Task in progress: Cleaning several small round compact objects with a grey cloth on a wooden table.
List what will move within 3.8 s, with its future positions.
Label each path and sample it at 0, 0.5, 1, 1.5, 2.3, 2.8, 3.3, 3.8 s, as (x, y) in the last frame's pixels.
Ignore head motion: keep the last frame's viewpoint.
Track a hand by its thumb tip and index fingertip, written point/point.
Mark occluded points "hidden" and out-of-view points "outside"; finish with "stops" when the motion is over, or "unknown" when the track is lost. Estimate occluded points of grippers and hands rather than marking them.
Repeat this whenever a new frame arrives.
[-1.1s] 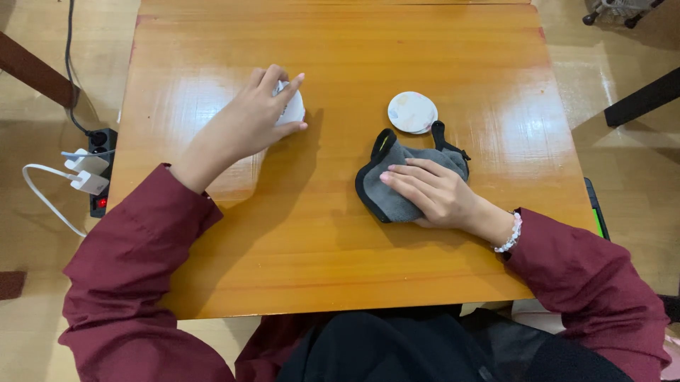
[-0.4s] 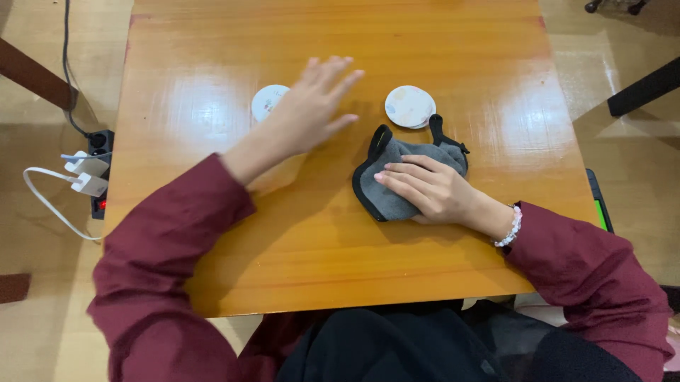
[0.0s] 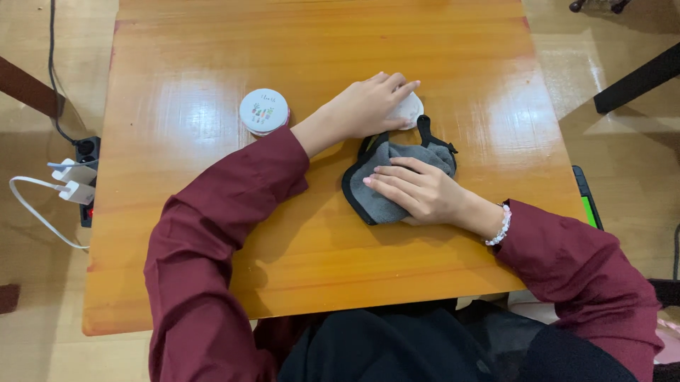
grey cloth with black trim: (397, 178) (426, 157) (391, 173) (392, 166) (390, 187) (392, 184) (383, 187) (390, 180)
round white compact mirror: (403, 109) (351, 136) hidden hidden (354, 166) (354, 164) (344, 166) (393, 190)
left hand: (409, 126)/(416, 80) (327, 114)/(367, 114) (334, 153)/(373, 153) (336, 151)/(377, 157) (332, 151)/(365, 140) (331, 146)/(368, 137) (325, 147)/(359, 133) (400, 222)/(424, 190)
right hand: (391, 201)/(368, 178) (453, 132)/(439, 115) (377, 207)/(359, 162) (382, 201)/(359, 156) (380, 213)/(360, 187) (382, 212)/(366, 182) (375, 243)/(346, 207) (530, 193)/(526, 158)

